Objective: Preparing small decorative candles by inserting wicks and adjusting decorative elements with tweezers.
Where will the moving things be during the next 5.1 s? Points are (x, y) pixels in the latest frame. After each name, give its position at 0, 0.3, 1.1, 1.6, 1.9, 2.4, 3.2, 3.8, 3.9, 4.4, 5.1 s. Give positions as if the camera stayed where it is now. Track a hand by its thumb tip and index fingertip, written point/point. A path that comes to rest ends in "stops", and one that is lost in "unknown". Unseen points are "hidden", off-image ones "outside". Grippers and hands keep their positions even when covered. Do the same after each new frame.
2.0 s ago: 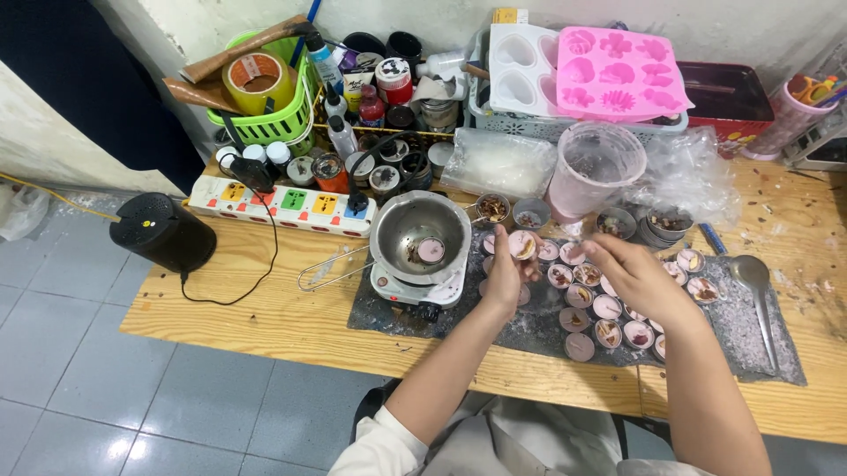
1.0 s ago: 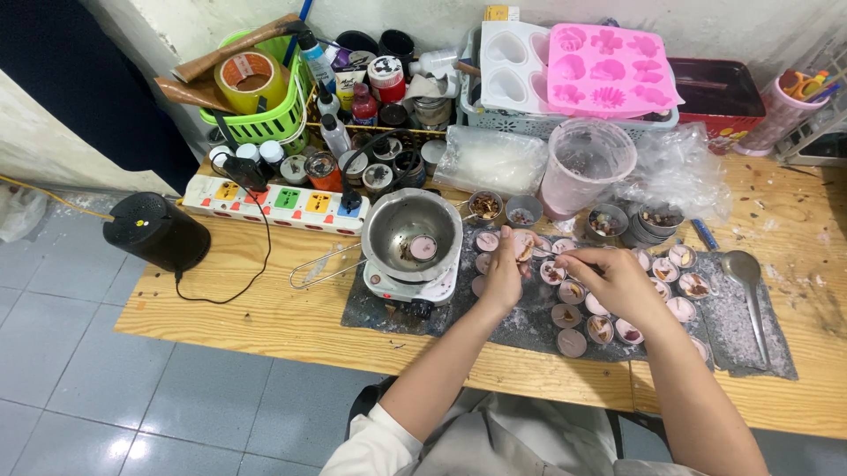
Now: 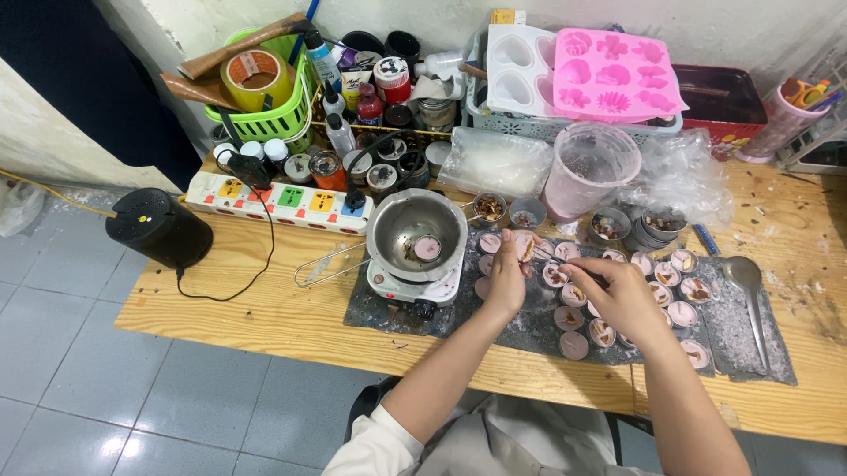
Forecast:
metal tweezers: (561, 262) (561, 261) (507, 191) (518, 191) (536, 225) (526, 229) (382, 237) (491, 179) (544, 174) (594, 264) (607, 259)
pink tealight with orange petals: (523, 246) (522, 247) (529, 247) (527, 246) (528, 246) (528, 245) (405, 239) stops
pink tealight with dark red petals: (555, 275) (555, 275) (555, 275) (555, 275) (555, 275) (555, 275) (555, 275) (555, 275) (555, 275) (571, 272) (579, 257)
left hand: (503, 233)/(537, 246) (501, 232)/(538, 244) (507, 233)/(544, 251) (503, 233)/(542, 242) (503, 235)/(537, 248) (504, 234)/(546, 244) (513, 231)/(546, 248) (547, 252)/(551, 245) (541, 245)/(543, 239) (574, 343)/(568, 312) (568, 247)/(558, 246)
right hand: (570, 275)/(568, 263) (570, 270)/(565, 266) (505, 193)/(520, 193) (524, 202)/(546, 199) (538, 239)/(536, 229) (528, 250)/(532, 236) (405, 237)/(394, 225) (479, 188)/(498, 184) (534, 188)/(550, 192) (580, 295)/(593, 265) (577, 275)/(587, 239)

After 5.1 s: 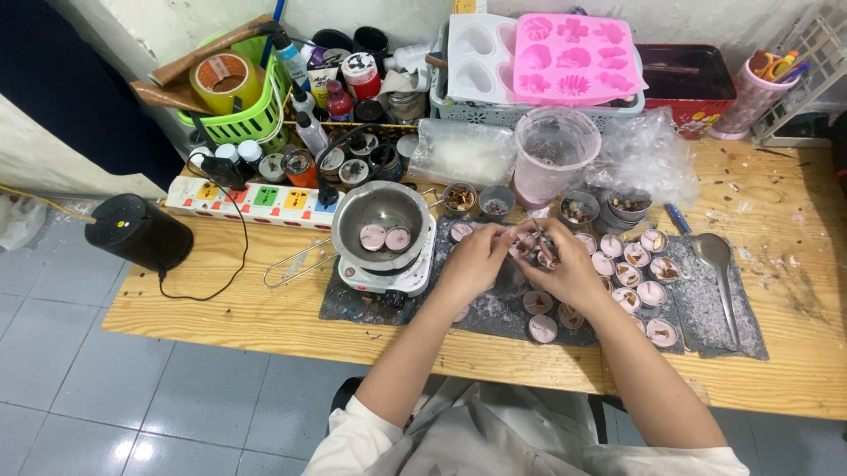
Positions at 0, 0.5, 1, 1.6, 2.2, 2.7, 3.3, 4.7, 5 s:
metal tweezers: (544, 245) (551, 233) (547, 236) (550, 242) (549, 243) (569, 234) (566, 236) (581, 228) (583, 225)
left hand: (511, 235)/(505, 234) (518, 236)/(524, 241) (514, 236)/(519, 236) (512, 233)/(511, 238) (506, 238)/(507, 244) (510, 229)/(523, 238) (516, 236)/(526, 241) (513, 235)/(522, 232) (511, 228)/(535, 221)
right hand: (518, 262)/(524, 226) (518, 259)/(526, 226) (515, 258)/(525, 228) (514, 260)/(525, 227) (512, 263)/(519, 226) (522, 251)/(559, 254) (523, 253)/(564, 254) (531, 251)/(567, 247) (530, 247)/(564, 244)

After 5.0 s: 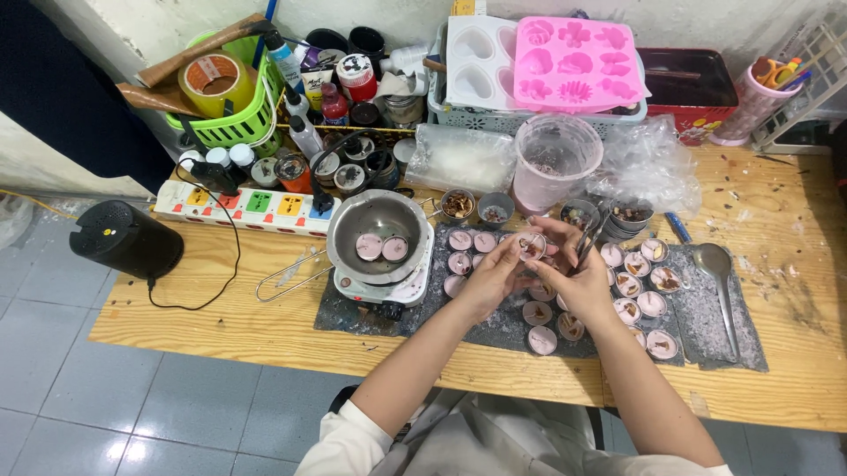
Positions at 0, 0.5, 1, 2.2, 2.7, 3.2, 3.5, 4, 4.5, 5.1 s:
metal tweezers: (589, 241) (551, 237) (558, 252) (501, 206) (485, 197) (516, 195) (560, 232) (551, 248) (550, 256) (556, 249)
pink tealight with dark red petals: (531, 245) (512, 236) (508, 234) (523, 247) (522, 247) (515, 234) (504, 226) (514, 234) stops
left hand: (513, 242)/(538, 233) (525, 254)/(511, 222) (520, 251)/(500, 222) (540, 261)/(521, 234) (537, 260)/(521, 235) (529, 254)/(512, 217) (516, 243)/(507, 208) (518, 254)/(519, 211) (519, 248)/(512, 208) (522, 248)/(513, 207)
right hand: (533, 262)/(569, 259) (555, 252)/(557, 239) (556, 259)/(560, 246) (490, 210)/(499, 206) (479, 211)/(487, 203) (501, 199)/(510, 194) (559, 238)/(563, 226) (559, 258)/(561, 249) (552, 261)/(556, 252) (560, 260)/(563, 247)

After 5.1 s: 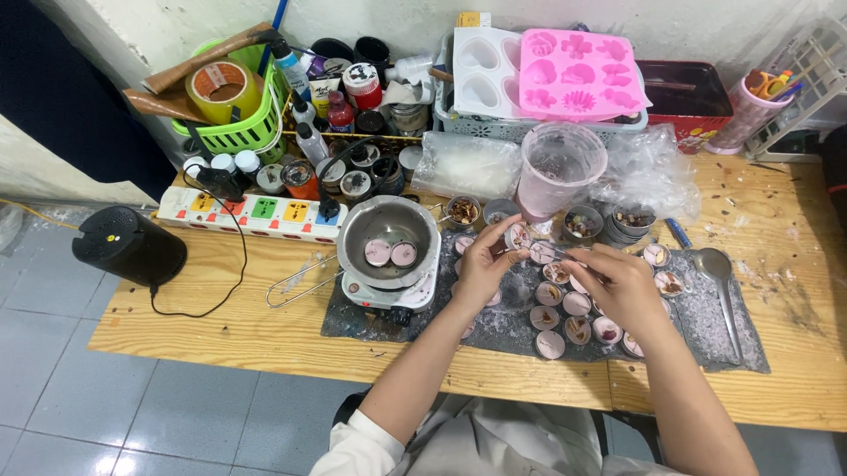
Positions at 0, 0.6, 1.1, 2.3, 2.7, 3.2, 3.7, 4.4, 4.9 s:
metal tweezers: (564, 257) (553, 258) (546, 231) (578, 237) (585, 254) (585, 256) (580, 272) (566, 269) (558, 270)
pink tealight with dark red petals: (519, 237) (517, 239) (519, 244) (540, 278) (501, 336) (491, 327) (486, 321) stops
pink tealight with brown petals: (557, 271) (557, 271) (557, 271) (557, 271) (557, 271) (557, 271) (557, 271) (546, 275) (535, 272)
left hand: (528, 255)/(520, 215) (526, 256)/(522, 220) (529, 256)/(523, 230) (542, 300)/(549, 251) (505, 360)/(517, 326) (505, 346)/(516, 305) (571, 326)/(547, 293) (533, 279)/(532, 270) (531, 263)/(528, 262)
right hand: (567, 267)/(570, 254) (564, 270)/(562, 262) (557, 238)/(553, 233) (576, 245)/(576, 234) (576, 260)/(579, 249) (576, 262)/(577, 251) (565, 271)/(573, 269) (554, 290)/(567, 264) (544, 290)/(553, 262)

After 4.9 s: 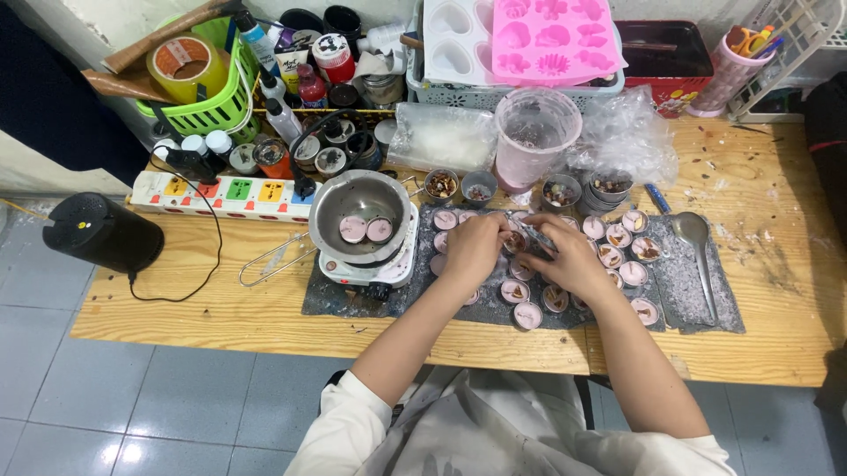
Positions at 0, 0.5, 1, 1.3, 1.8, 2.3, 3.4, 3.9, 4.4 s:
metal tweezers: (535, 238) (576, 224) (564, 230) (556, 232) (557, 232) (554, 231) (542, 226) stops
pink tealight with brown petals: (515, 242) (528, 218) (524, 220) (517, 224) (519, 222) (517, 224) (522, 232) stops
left hand: (508, 232)/(505, 231) (508, 208)/(510, 196) (515, 226)/(511, 212) (511, 232)/(513, 209) (510, 230)/(508, 212) (509, 230)/(502, 223) (512, 237)/(506, 225) (510, 236)/(506, 225) (463, 191)/(455, 192)
right hand: (521, 259)/(530, 230) (532, 236)/(540, 212) (527, 237)/(538, 210) (521, 238)/(531, 216) (521, 240)/(531, 212) (522, 238)/(529, 213) (520, 248)/(527, 218) stops

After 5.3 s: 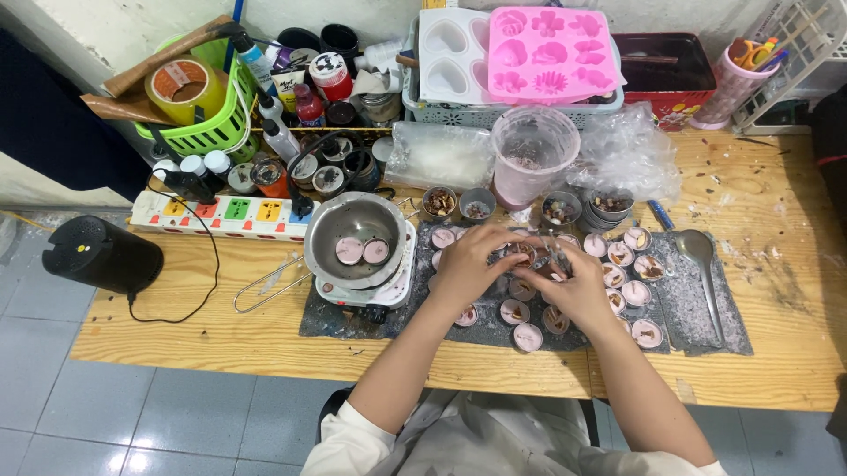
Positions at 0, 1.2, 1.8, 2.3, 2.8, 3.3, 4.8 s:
metal tweezers: (556, 262) (556, 263) (565, 255) (567, 247) (572, 249) (564, 260) (576, 248)
left hand: (525, 261)/(521, 239) (516, 250)/(519, 233) (515, 244)/(512, 233) (450, 206)/(450, 191) (516, 249)/(522, 233) (514, 248)/(510, 239) (510, 240)/(528, 236)
right hand: (518, 272)/(527, 239) (515, 273)/(525, 241) (523, 266)/(533, 235) (527, 265)/(539, 254) (530, 263)/(567, 275) (521, 271)/(529, 235) (532, 260)/(572, 271)

